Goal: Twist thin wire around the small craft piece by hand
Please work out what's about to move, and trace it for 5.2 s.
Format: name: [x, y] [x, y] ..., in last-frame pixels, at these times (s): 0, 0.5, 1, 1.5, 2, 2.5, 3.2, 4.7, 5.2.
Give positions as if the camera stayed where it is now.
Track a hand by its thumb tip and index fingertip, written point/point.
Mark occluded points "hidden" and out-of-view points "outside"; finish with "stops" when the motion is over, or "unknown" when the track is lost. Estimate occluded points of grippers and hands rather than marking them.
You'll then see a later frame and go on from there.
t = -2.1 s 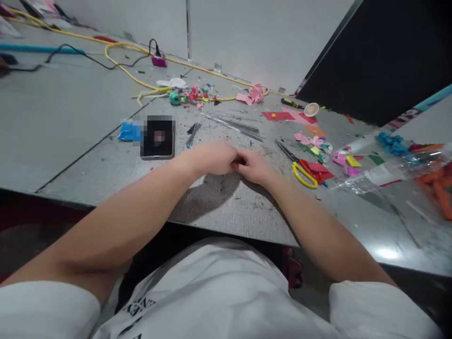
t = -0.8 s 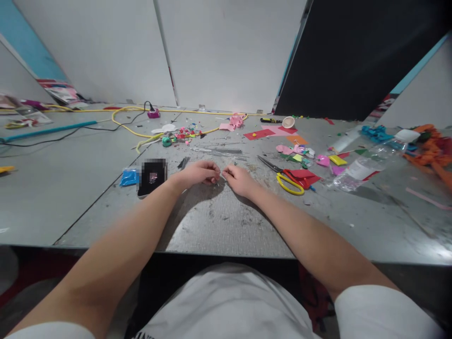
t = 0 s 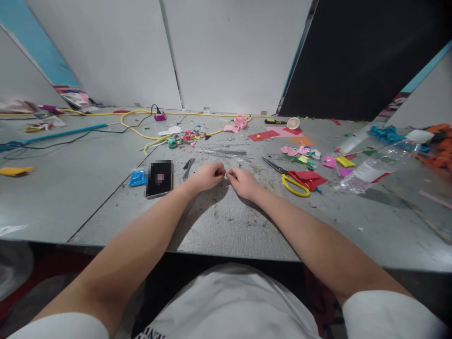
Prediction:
left hand: [221, 177]/[221, 178] [221, 178]/[223, 175] [220, 179]/[223, 178] [224, 176]/[225, 175] [222, 176]/[222, 176] [219, 176]/[220, 177] [220, 175]/[224, 173] [228, 167]/[228, 168] [228, 170]/[220, 169]
right hand: [227, 175]/[226, 180] [228, 174]/[226, 178] [228, 175]/[226, 178] [229, 175]/[225, 175] [230, 173]/[226, 173] [229, 176]/[226, 175] [230, 175]/[224, 174] [231, 166]/[229, 160] [226, 166]/[227, 162]

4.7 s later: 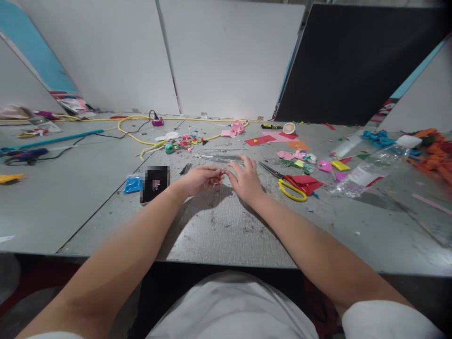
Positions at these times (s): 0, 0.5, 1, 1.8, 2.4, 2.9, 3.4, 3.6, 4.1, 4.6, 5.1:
left hand: [225, 172]/[225, 173] [225, 176]/[217, 175] [222, 176]/[220, 174] [223, 180]/[221, 176] [224, 180]/[221, 177] [227, 183]/[222, 180] [225, 182]/[222, 180] [224, 182]/[221, 181] [226, 175]/[221, 177] [224, 181]/[221, 179] [222, 182]/[219, 179]
right hand: [228, 171]/[227, 165] [223, 171]/[225, 167] [225, 172]/[223, 172] [228, 172]/[229, 161] [224, 178]/[224, 172] [225, 179]/[225, 176] [224, 179]/[224, 177] [224, 179]/[224, 179] [224, 177]/[223, 175] [222, 178]/[221, 176] [223, 179]/[219, 177]

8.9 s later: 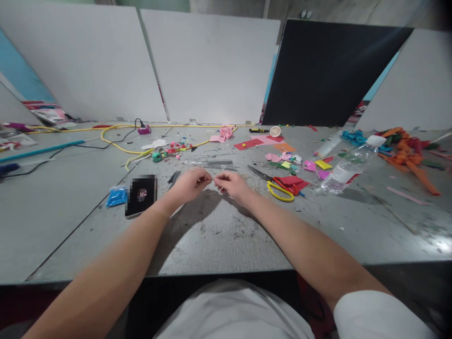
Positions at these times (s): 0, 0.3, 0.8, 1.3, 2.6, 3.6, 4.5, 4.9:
small thin wire craft piece: [213, 180] [212, 180] [210, 184] [211, 181] [212, 181] [214, 193] stops
left hand: [210, 181]/[210, 184] [212, 185]/[210, 184] [208, 189]/[206, 189] [212, 181]/[208, 181] [211, 182]/[206, 183] [214, 203]/[212, 199] [214, 192]/[208, 192] [208, 194]/[211, 188]
right hand: [211, 180]/[215, 182] [213, 181]/[215, 183] [211, 185]/[214, 187] [212, 179]/[215, 181] [211, 180]/[216, 182] [215, 193]/[218, 195] [212, 188]/[215, 190] [212, 186]/[216, 187]

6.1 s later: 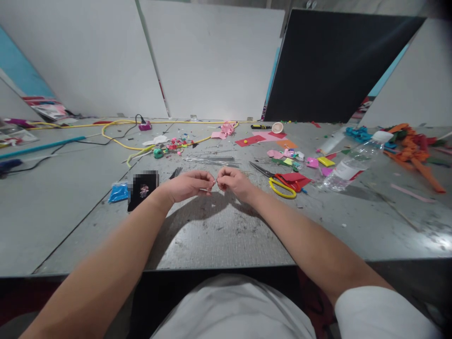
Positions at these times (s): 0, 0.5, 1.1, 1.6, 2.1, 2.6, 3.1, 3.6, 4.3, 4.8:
small thin wire craft piece: [216, 185] [217, 181] [218, 179] [217, 178] [215, 176] [214, 177] [214, 181] [212, 181] [214, 176] [213, 175]
left hand: [215, 188]/[214, 185] [217, 185]/[215, 180] [219, 184]/[217, 179] [219, 182]/[216, 179] [210, 181]/[208, 181] [207, 181]/[209, 184] [213, 185]/[212, 187] [212, 183]/[210, 182] [214, 176]/[207, 174] [213, 174]/[209, 172]
right hand: [217, 182]/[221, 182] [218, 179]/[222, 180] [220, 178]/[223, 179] [221, 178]/[220, 177] [215, 176]/[218, 176] [214, 178]/[215, 177] [216, 181]/[214, 181] [214, 182]/[214, 181] [215, 173]/[218, 175] [212, 177]/[215, 174]

